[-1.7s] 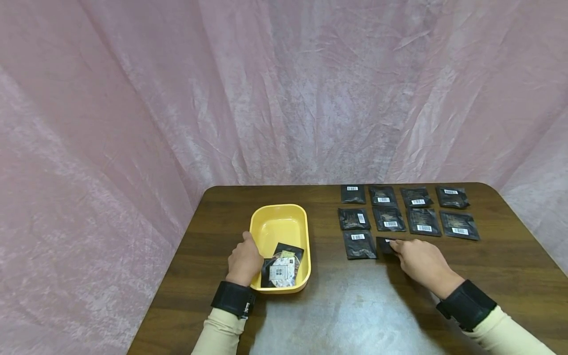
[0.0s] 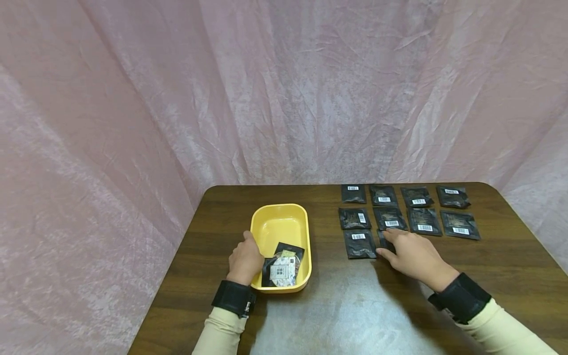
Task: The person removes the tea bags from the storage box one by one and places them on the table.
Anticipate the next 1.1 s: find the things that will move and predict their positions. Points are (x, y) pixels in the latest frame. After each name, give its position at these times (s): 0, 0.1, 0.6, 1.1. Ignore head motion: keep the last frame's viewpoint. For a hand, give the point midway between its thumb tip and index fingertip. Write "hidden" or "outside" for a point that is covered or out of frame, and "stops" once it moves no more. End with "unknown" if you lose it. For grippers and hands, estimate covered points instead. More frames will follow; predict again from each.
right hand: (376, 242) (370, 239) (330, 234) (292, 246)

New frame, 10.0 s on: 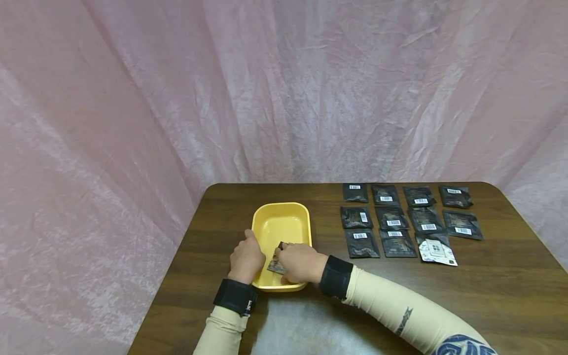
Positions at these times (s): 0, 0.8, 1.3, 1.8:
dark tea bag with yellow-green label: (280, 259) (280, 255) (277, 251) (321, 219)
right hand: (276, 266) (282, 262) (281, 258) (314, 224)

